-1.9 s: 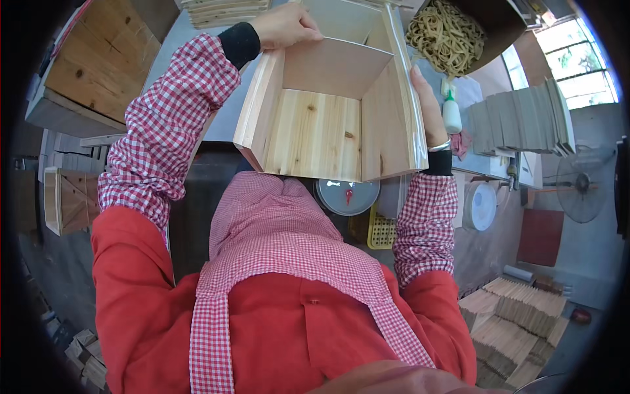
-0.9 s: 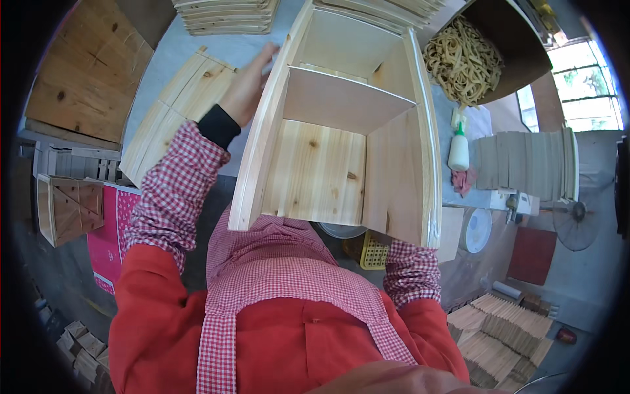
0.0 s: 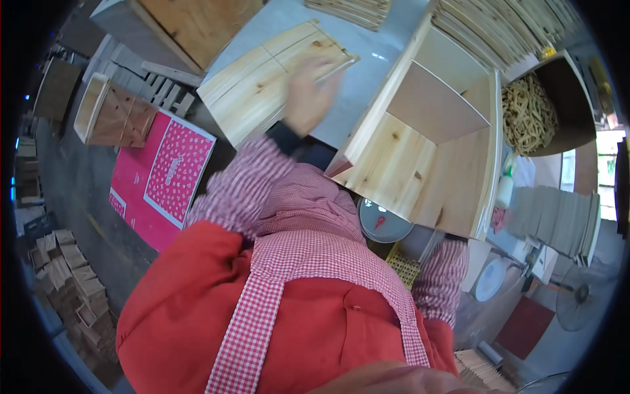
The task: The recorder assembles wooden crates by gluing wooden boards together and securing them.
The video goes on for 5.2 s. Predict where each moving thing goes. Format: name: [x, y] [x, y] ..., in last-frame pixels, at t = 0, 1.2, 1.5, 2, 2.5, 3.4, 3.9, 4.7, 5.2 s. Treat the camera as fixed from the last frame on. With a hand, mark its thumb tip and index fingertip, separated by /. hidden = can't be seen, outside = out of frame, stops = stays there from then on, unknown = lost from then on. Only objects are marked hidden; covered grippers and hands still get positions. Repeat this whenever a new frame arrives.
wooden crate: [425, 136] [428, 139] [441, 140] [420, 145] [411, 137] [405, 118] [399, 108] stops
framed wooden side panel: [271, 81] [489, 100] [454, 120] [436, 120] [427, 119] [433, 106] [414, 103] stops
tan rubber band: hidden hidden hidden hidden hidden hidden hidden [587, 199] [377, 257]
left hand: [339, 77]/[330, 62] [463, 199]/[488, 175] [371, 205]/[395, 150] [350, 165]/[366, 126] [352, 146]/[367, 113] [362, 129]/[381, 96] [330, 82]/[337, 51] [422, 133]/[456, 68] [368, 318]/[352, 286]
right hand: [464, 205]/[468, 196] [494, 220]/[506, 181] [475, 215]/[474, 176] [468, 204]/[457, 158] [467, 191]/[461, 149] [482, 208]/[502, 193] [495, 115]/[496, 113] [556, 162]/[557, 168] [417, 287]/[429, 282]

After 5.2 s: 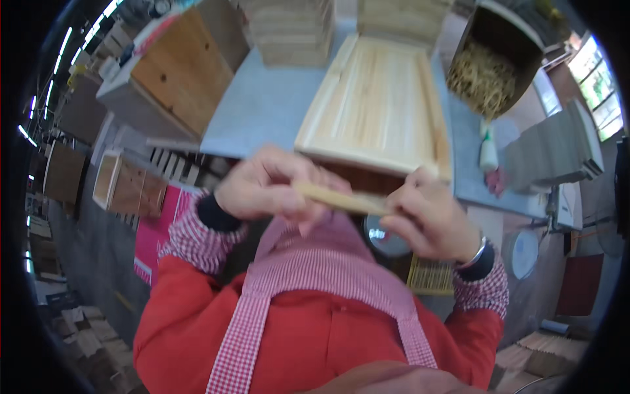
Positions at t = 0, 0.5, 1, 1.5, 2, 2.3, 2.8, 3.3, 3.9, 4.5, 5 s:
wooden crate: [374, 118] [374, 118] [382, 132] [383, 104] [380, 96] [375, 88] [389, 88] [397, 67] [395, 80] [384, 112] [384, 112]
framed wooden side panel: [376, 103] [376, 103] [385, 116] [384, 94] [378, 87] [374, 80] [389, 88] [397, 69] [394, 80] [369, 104] [369, 104]
tan rubber band: [340, 200] [371, 183] [390, 112] [384, 126] [377, 91] [375, 100] [349, 46] [393, 72] stops
tan rubber band: hidden hidden hidden hidden hidden hidden hidden hidden [453, 87] [489, 59] [396, 122]
left hand: [308, 218]/[301, 204] [285, 175]/[286, 164] [296, 159]/[302, 150] [388, 175]/[415, 168] [446, 176]/[455, 167] [423, 183]/[443, 169] [322, 134]/[322, 108] [322, 116]/[330, 99] [316, 139]/[326, 117] [395, 77]/[403, 19] [393, 138]/[405, 97]
right hand: [389, 224]/[399, 214] [451, 197]/[452, 199] [436, 169]/[437, 161] [437, 159]/[445, 145] [453, 71]/[454, 72] [460, 106]/[460, 102] [369, 56]/[369, 48] [456, 51]/[458, 53] [447, 102]/[451, 102] [482, 55]/[486, 53] [390, 109]/[397, 96]

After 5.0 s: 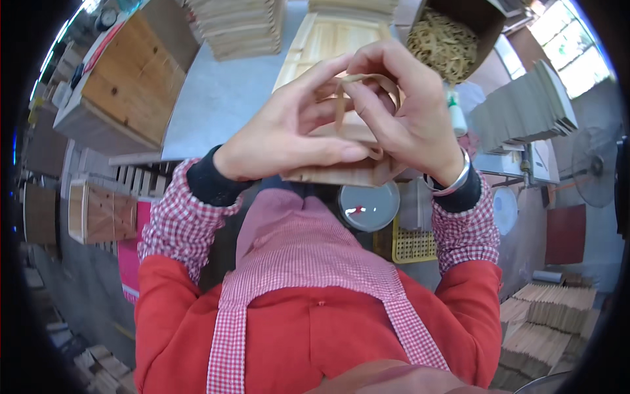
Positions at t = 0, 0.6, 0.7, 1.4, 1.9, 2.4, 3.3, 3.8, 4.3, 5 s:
wooden crate: [340, 89] [340, 89] [340, 89] [340, 89] [340, 89] [352, 69] [349, 38] [327, 30] [305, 33] [342, 37]
framed wooden side panel: [330, 49] [330, 49] [330, 49] [330, 49] [330, 49] [357, 49] [351, 36] [339, 37] [312, 47] [366, 41]
tan rubber band: [362, 103] [304, 188] [320, 188] [331, 178] [312, 133] stops
left hand: [361, 123]/[368, 77] [266, 201]/[262, 181] [268, 193]/[255, 174] [262, 178]/[279, 164] [256, 161]/[266, 148] [317, 8]/[322, 27] outside [260, 22]/[259, 37] outside outside
right hand: [353, 92]/[360, 76] [362, 240]/[363, 231] [380, 233]/[384, 221] [404, 183]/[409, 183] [423, 175]/[420, 165] [402, 29]/[399, 38] [425, 4]/outside [375, 43]/[411, 17] [381, 54]/[375, 66] [390, 60]/[384, 73]

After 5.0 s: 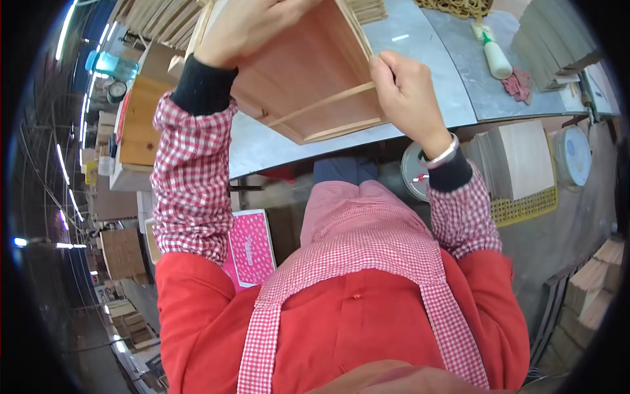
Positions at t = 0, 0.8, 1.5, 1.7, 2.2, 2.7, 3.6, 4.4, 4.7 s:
wooden crate: [295, 64] [304, 97] [317, 74] [280, 94] [249, 55] outside [256, 14] [246, 37] [241, 33]
framed wooden side panel: [300, 74] [314, 112] [323, 98] [281, 121] [244, 92] [226, 51] hidden hidden hidden
left hand: outside [257, 108]/[267, 110] [233, 41]/[231, 30] [205, 91]/[192, 78] [192, 63]/[182, 62] [155, 34]/[170, 27] outside [140, 79]/[159, 76] [179, 3]/[199, 1]
right hand: [373, 51]/[376, 65] [315, 26]/[323, 13] [370, 12]/[374, 1] [335, 4]/outside outside outside outside outside outside

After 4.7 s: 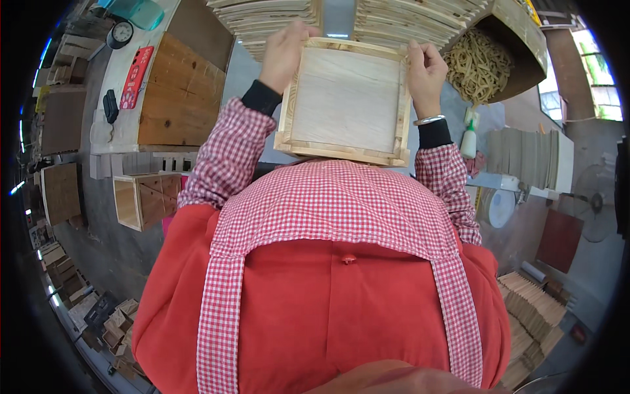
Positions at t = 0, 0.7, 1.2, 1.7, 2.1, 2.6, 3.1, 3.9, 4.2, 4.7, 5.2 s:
wooden crate: [345, 100] [351, 81] [354, 85] [347, 89] [348, 100] [348, 100] [348, 100] [348, 100] [351, 112] [348, 103] [352, 109]
tan rubber band: hidden hidden hidden [506, 48] [476, 42] [351, 113] [340, 71] [419, 93] [355, 152] hidden hidden
left hand: [293, 23]/[309, 29] [288, 4]/[303, 16] [279, 5]/[298, 19] [271, 14]/[290, 28] [308, 16]/outside [323, 117]/[331, 104] [270, 88]/[257, 87] [292, 151]/[290, 138] [292, 148]/[291, 122] [290, 20]/[303, 24] [308, 73]/[315, 59]
right hand: [411, 45]/[409, 57] [399, 13]/[399, 19] [483, 68]/[487, 72] [509, 41]/[509, 45] [487, 32]/[485, 34] [381, 116]/[389, 109] [442, 75]/[453, 81] [416, 151]/[425, 150] [413, 149]/[420, 137] [382, 151]/[375, 141] [405, 114]/[406, 98]

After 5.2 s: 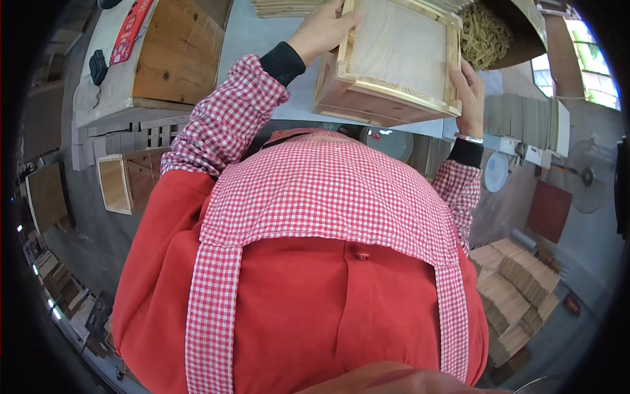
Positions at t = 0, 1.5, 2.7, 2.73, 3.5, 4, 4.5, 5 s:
wooden crate: [394, 61] [381, 56] [359, 23] [355, 24] [424, 76] [420, 41] [389, 51] [386, 53]
left hand: [363, 16]/[363, 7] [350, 0]/[353, 11] outside [303, 4]/[305, 8] outside/[429, 24] outside/[371, 10] outside outside
right hand: [454, 66]/[449, 54] [446, 58]/[444, 51] [450, 34]/[437, 25] [446, 40]/[434, 34] [492, 127]/[480, 106] [470, 124]/[470, 102] [477, 40]/[477, 24] [457, 24]/[458, 5]

